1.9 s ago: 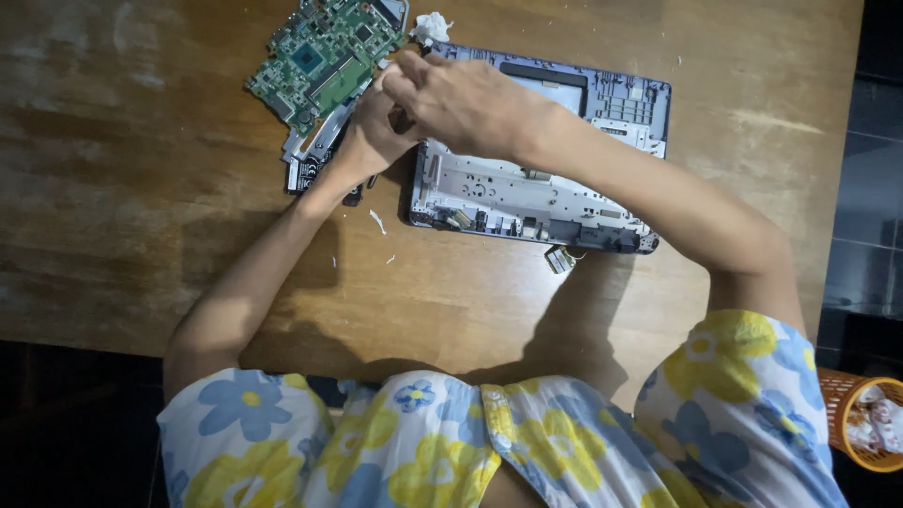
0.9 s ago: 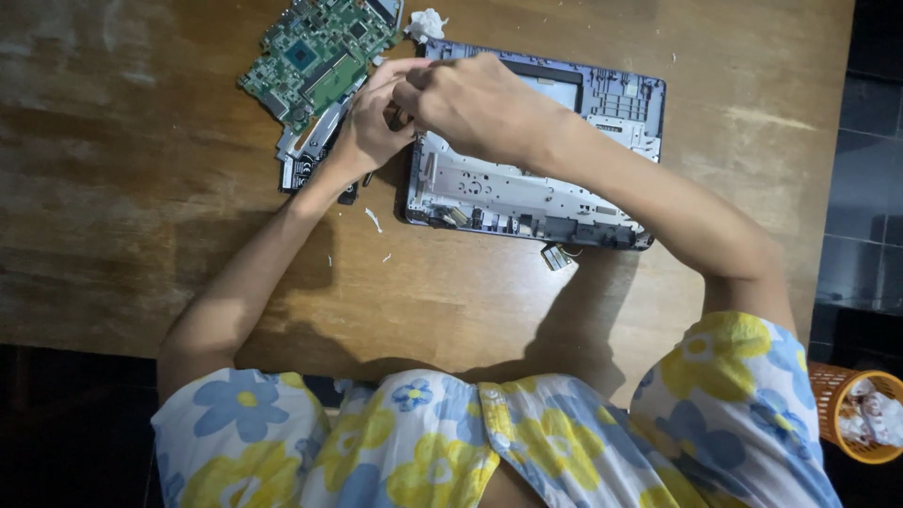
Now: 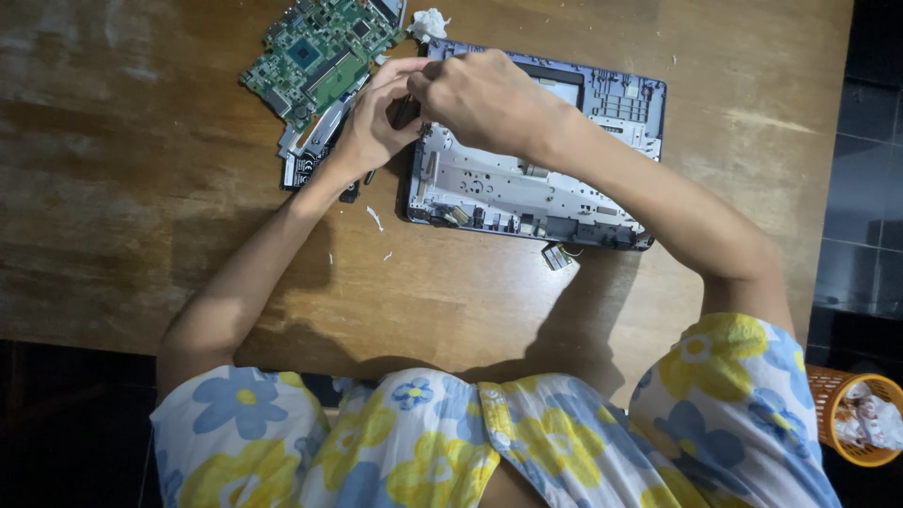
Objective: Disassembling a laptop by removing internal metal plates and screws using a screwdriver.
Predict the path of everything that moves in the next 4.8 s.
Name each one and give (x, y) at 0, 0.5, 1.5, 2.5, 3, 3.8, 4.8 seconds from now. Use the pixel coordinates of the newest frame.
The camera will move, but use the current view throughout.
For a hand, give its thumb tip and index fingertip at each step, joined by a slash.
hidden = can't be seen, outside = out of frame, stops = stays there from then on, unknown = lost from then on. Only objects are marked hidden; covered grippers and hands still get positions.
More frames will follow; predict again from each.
left hand: (429, 120)/(433, 93) (436, 118)/(425, 76) (424, 115)/(429, 71) (431, 116)/(430, 87) (430, 112)/(434, 73) (431, 115)/(422, 77) (425, 117)/(433, 91)
right hand: (436, 96)/(436, 96) (410, 123)/(414, 92) (424, 100)/(414, 98) (443, 112)/(406, 108) (424, 100)/(413, 100) (420, 97)/(412, 94) (406, 110)/(430, 86)

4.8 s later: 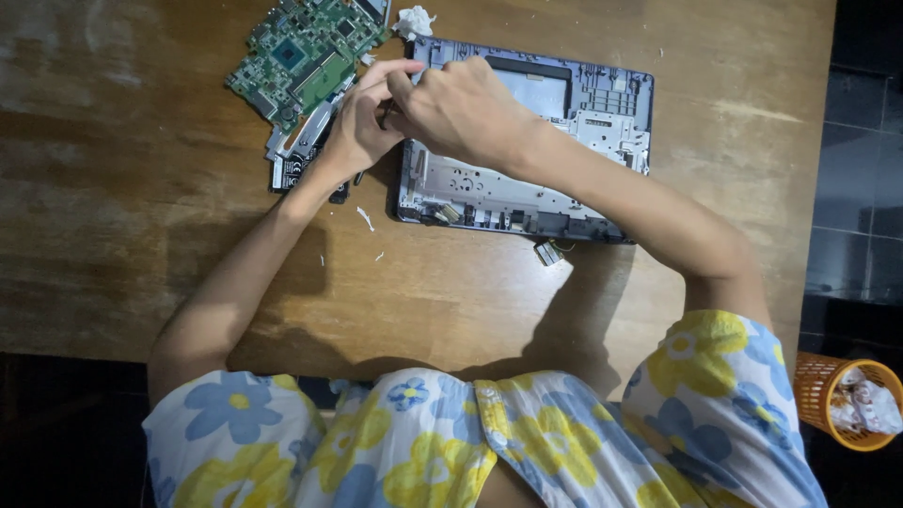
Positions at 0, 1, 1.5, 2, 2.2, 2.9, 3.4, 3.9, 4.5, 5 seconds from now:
left hand: (413, 116)/(420, 89) (425, 115)/(418, 82) (418, 113)/(413, 86) (421, 114)/(415, 86) (424, 113)/(413, 73) (415, 119)/(418, 100) (440, 116)/(446, 115) (533, 135)/(542, 133) (548, 147)/(543, 138) (547, 136)/(541, 138)
right hand: (393, 109)/(416, 85) (422, 100)/(412, 92) (420, 104)/(404, 102) (406, 101)/(400, 97) (408, 101)/(397, 92) (398, 115)/(409, 107) (596, 72)/(590, 103) (618, 88)/(613, 111) (618, 82)/(609, 117) (615, 84)/(610, 118)

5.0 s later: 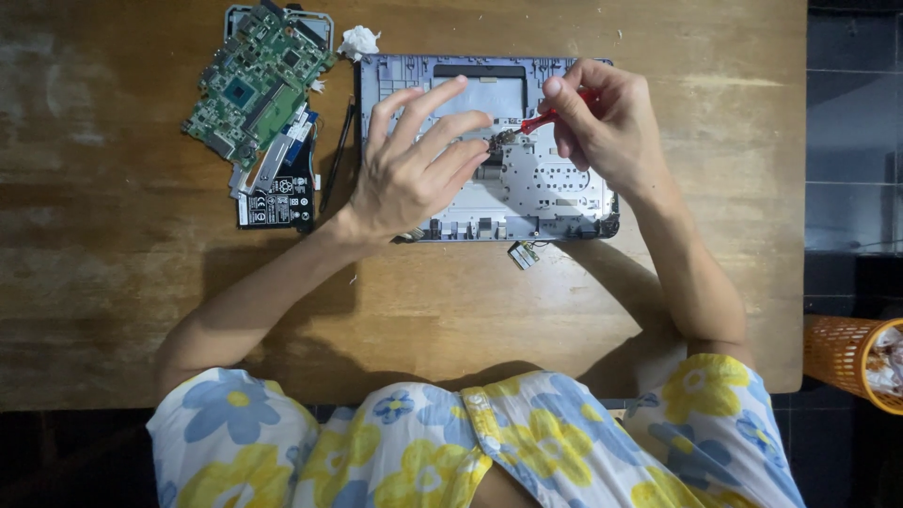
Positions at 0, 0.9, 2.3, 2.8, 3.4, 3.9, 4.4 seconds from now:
red-handled screwdriver: (535, 124) (520, 107) (524, 104) (524, 107) (524, 106) (523, 109) (523, 119)
left hand: (489, 141)/(481, 144) (429, 91)/(442, 98) (441, 117)/(458, 107) (440, 112)/(454, 112) (447, 126)/(457, 107) stops
right hand: (546, 80)/(550, 114) (539, 103)/(546, 110) (541, 93)/(550, 106) (539, 96)/(549, 106) (541, 93)/(550, 105) (538, 103)/(549, 110) (535, 120)/(548, 123)

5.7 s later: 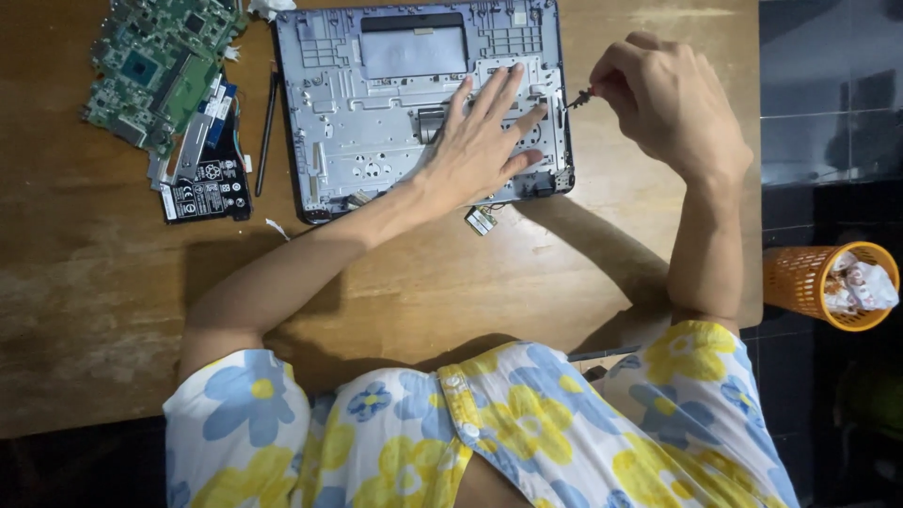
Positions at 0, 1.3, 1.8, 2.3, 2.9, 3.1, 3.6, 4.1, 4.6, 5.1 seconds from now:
right hand: (606, 77)/(601, 82) (589, 85)/(600, 85) (593, 89)/(602, 89) (593, 86)/(607, 84) (592, 82)/(618, 81) (602, 89)/(603, 88) (600, 84)/(600, 91) (603, 76)/(608, 80) (604, 95)/(620, 89) (601, 94)/(625, 86)

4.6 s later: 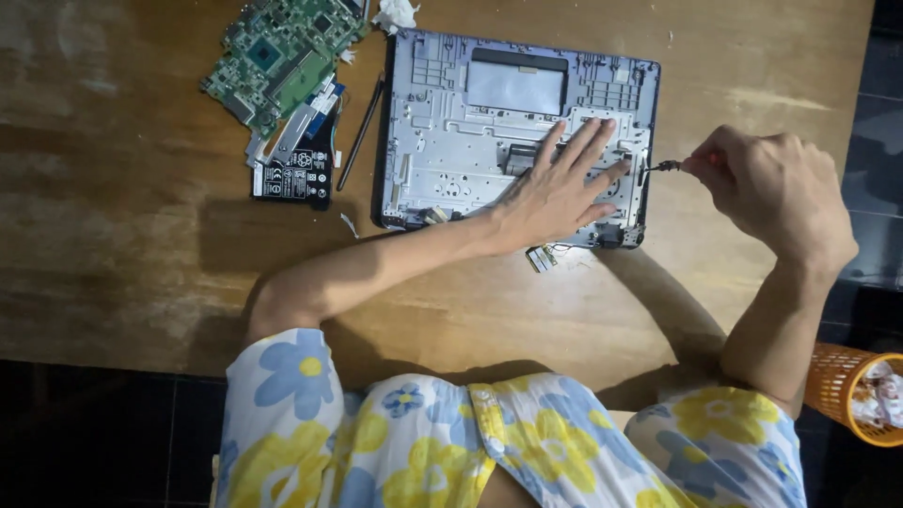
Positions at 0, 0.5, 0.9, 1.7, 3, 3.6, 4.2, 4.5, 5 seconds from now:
right hand: (692, 163)/(710, 160) (691, 162)/(716, 159) (685, 155)/(713, 157) (686, 154)/(716, 168) (694, 166)/(696, 148) (683, 161)/(720, 167) (681, 164)/(710, 164) (679, 159)/(727, 174) (672, 160)/(708, 161)

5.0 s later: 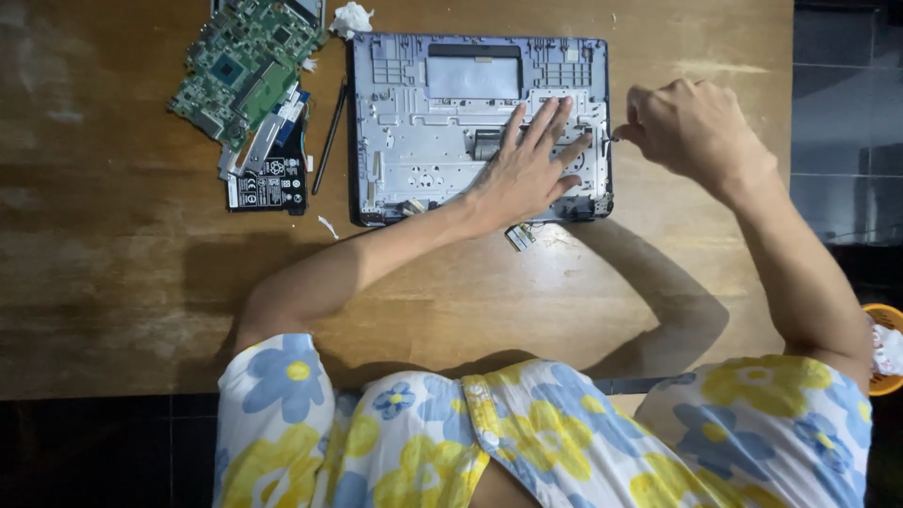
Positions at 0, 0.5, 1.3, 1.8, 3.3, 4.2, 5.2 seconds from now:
red-handled screwdriver: (619, 135) (639, 129) (636, 125) (636, 125) (636, 122) (629, 130) (647, 125)
left hand: (584, 181)/(595, 130) (583, 179)/(596, 128) (584, 178)/(595, 130) (584, 179)/(597, 129) (582, 176)/(598, 128) (587, 180)/(594, 136) (323, 144)/(317, 111)
right hand: (625, 130)/(658, 126) (646, 127)/(651, 114) (638, 125)/(653, 115) (652, 111)/(657, 120) (648, 128)/(641, 109) (631, 118)/(659, 117) (653, 135)/(658, 117)

